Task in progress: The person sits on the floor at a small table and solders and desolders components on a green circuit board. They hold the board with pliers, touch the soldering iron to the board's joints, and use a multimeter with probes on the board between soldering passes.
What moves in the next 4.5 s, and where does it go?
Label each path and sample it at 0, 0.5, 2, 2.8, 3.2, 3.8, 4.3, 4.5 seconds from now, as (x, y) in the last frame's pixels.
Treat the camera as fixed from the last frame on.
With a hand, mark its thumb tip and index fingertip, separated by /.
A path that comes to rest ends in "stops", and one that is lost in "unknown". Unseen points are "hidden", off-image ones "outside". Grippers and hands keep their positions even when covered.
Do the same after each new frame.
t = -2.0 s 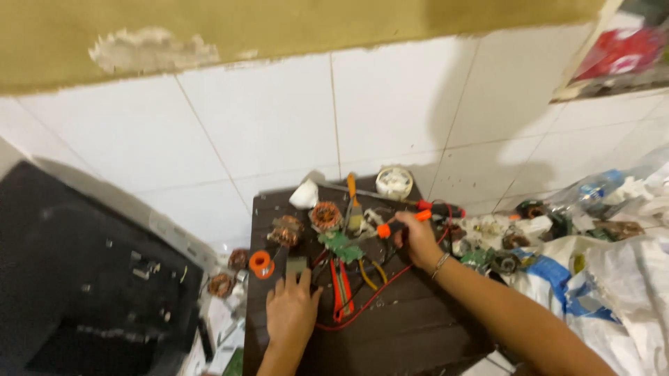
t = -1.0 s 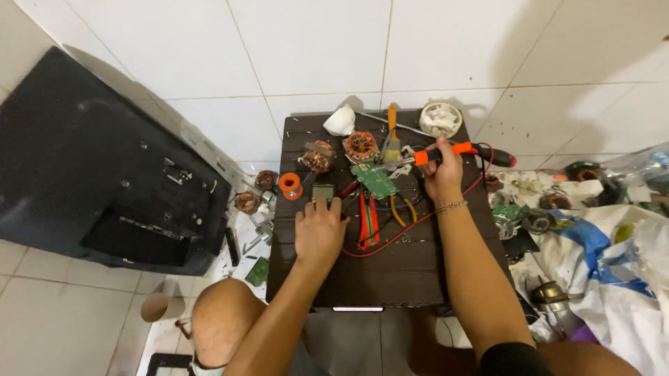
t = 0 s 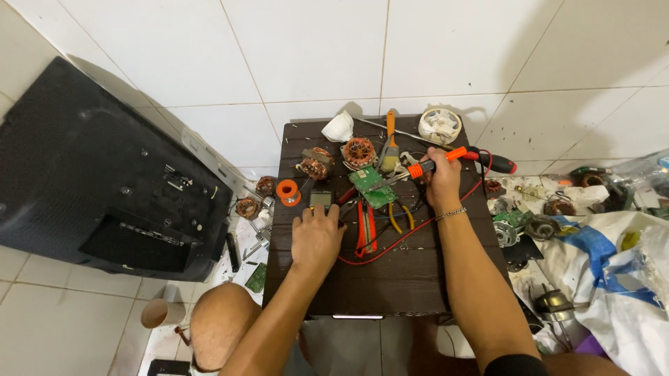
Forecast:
orange soldering iron: (420, 169) (419, 169) (386, 150) (398, 144) stops
green circuit board: (372, 187) (372, 187) (369, 177) (373, 170) stops
dark-handled pliers: hidden hidden (332, 191) (347, 196) stops
left hand: (343, 229)/(332, 215) (342, 230)/(332, 217) (328, 215)/(320, 218) (348, 218)/(337, 214) (346, 217)/(337, 215) (332, 212)/(333, 213) stops
right hand: (431, 149)/(422, 160) (427, 149)/(420, 161) (366, 187)/(377, 144) (381, 173)/(397, 141) (379, 173)/(395, 142) (376, 176)/(392, 145) (380, 170)/(396, 142) (382, 170)/(398, 142)

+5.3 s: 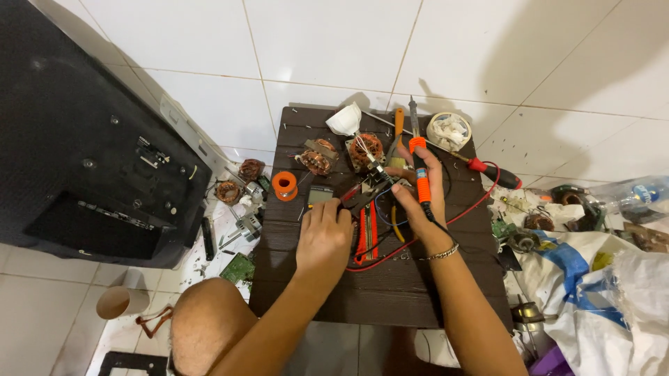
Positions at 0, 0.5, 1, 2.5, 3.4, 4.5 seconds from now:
orange soldering iron: (419, 151) (421, 151) (420, 152) (412, 152) (429, 161) (436, 176)
green circuit board: (383, 173) (384, 172) (383, 173) (379, 172) (380, 189) (380, 189)
left hand: (349, 223)/(342, 220) (348, 220)/(340, 218) (349, 219)/(341, 218) (356, 222)/(343, 198) (353, 212)/(336, 210) (351, 214)/(334, 212)
right hand: (395, 183)/(417, 149) (399, 179)/(422, 147) (397, 180)/(420, 149) (384, 189)/(407, 150) (434, 174)/(430, 158) (451, 162)/(434, 166)

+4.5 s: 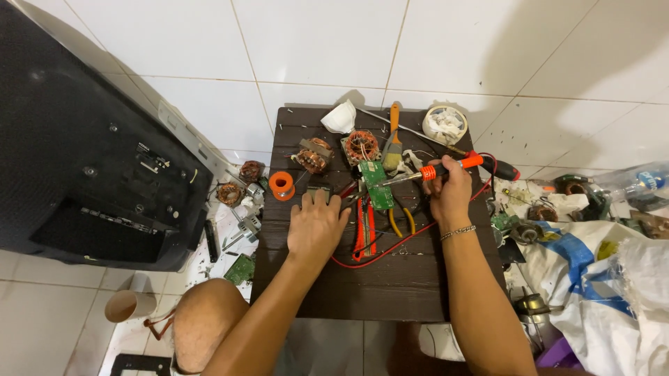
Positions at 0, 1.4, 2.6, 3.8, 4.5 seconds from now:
dark-handled pliers: (349, 200) (349, 200) (349, 200) (346, 202) (328, 197)
left hand: (348, 212)/(332, 210) (348, 211)/(332, 210) (348, 212)/(331, 210) (339, 214)/(328, 212) (329, 213)/(313, 204)
right hand: (446, 156)/(431, 161) (442, 156)/(428, 164) (441, 156)/(426, 165) (433, 159)/(422, 164) (434, 162)/(424, 167)

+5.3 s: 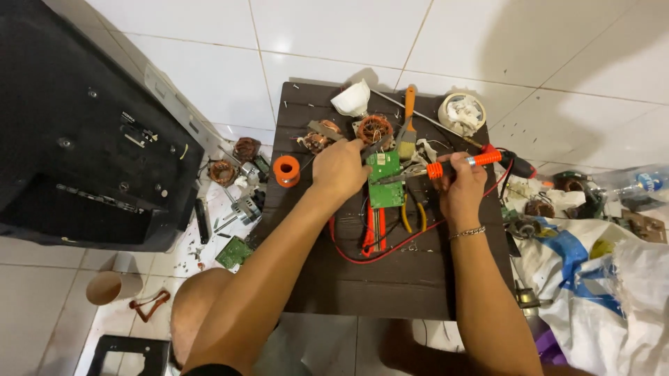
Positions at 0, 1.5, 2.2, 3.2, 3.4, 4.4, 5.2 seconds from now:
orange soldering iron: (440, 169) (439, 169) (440, 170) (441, 171) (448, 169) (403, 153) (446, 137)
green circuit board: (385, 180) (385, 180) (385, 180) (385, 180) (385, 180) (380, 173) (410, 156)
dark-handled pliers: (369, 150) (371, 152) (372, 151) (372, 152) (373, 151) (333, 164) (369, 185)
left hand: (365, 166)/(359, 151) (364, 167)/(359, 151) (365, 167)/(359, 152) (367, 166)/(357, 153) (367, 167)/(357, 153) (332, 189)/(314, 169) (348, 199)/(340, 203)
right hand: (453, 156)/(441, 159) (453, 156)/(439, 159) (454, 155)/(441, 159) (454, 156)/(443, 162) (464, 154)/(453, 160) (372, 199)/(385, 147) (412, 180)/(445, 134)

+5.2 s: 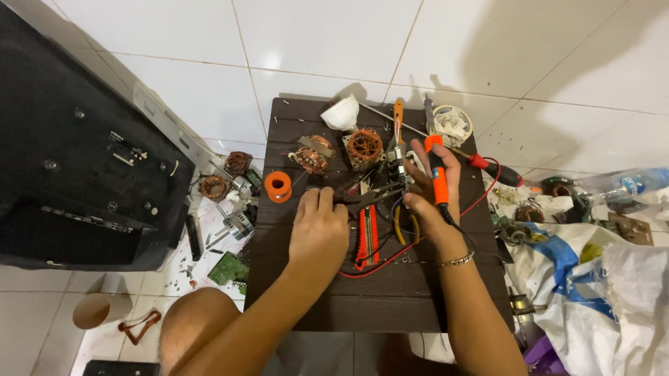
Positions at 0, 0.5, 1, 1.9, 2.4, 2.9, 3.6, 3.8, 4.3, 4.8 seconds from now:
orange soldering iron: (435, 151) (431, 153) (421, 154) (454, 167) (443, 175) (442, 175) (443, 175) (443, 176) (440, 178) (438, 182)
green circuit board: (400, 170) (397, 170) (390, 174) (384, 190) stops
dark-handled pliers: (362, 200) (362, 198) (357, 200) (346, 205) (347, 205) (347, 206) (346, 206) (346, 206) (347, 208) hidden
left hand: (341, 214)/(333, 218) (336, 207)/(334, 217) (328, 202)/(328, 215) (317, 210)/(321, 219) (318, 210)/(321, 220) (318, 211)/(320, 220) (318, 213)/(320, 220) stops
right hand: (403, 194)/(434, 148) (399, 195)/(428, 149) (393, 199)/(414, 153) (484, 163)/(461, 158) (461, 159)/(443, 166) (458, 159)/(441, 167) (458, 160)/(442, 167) (457, 159)/(442, 167) (455, 160)/(441, 166) (452, 165)/(443, 171)

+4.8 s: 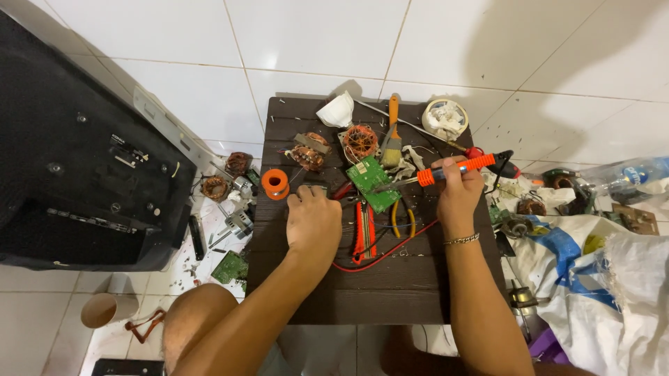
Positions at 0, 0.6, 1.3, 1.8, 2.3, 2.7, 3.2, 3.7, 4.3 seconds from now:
orange soldering iron: (432, 175) (432, 176) (430, 176) (436, 175) (403, 159) (415, 174) stops
dark-handled pliers: hidden hidden hidden hidden (325, 205) (305, 201) (324, 184) stops
left hand: (318, 211)/(318, 220) (319, 211)/(319, 221) (320, 215)/(321, 227) (312, 218)/(312, 229) (300, 218)/(302, 227) (301, 208)/(289, 215) (329, 202)/(310, 208) stops
right hand: (446, 158)/(437, 165) (447, 157)/(436, 164) (445, 157)/(434, 164) (456, 162)/(445, 164) (391, 183)/(394, 161) (437, 171)/(420, 160) (436, 168)/(424, 162) stops

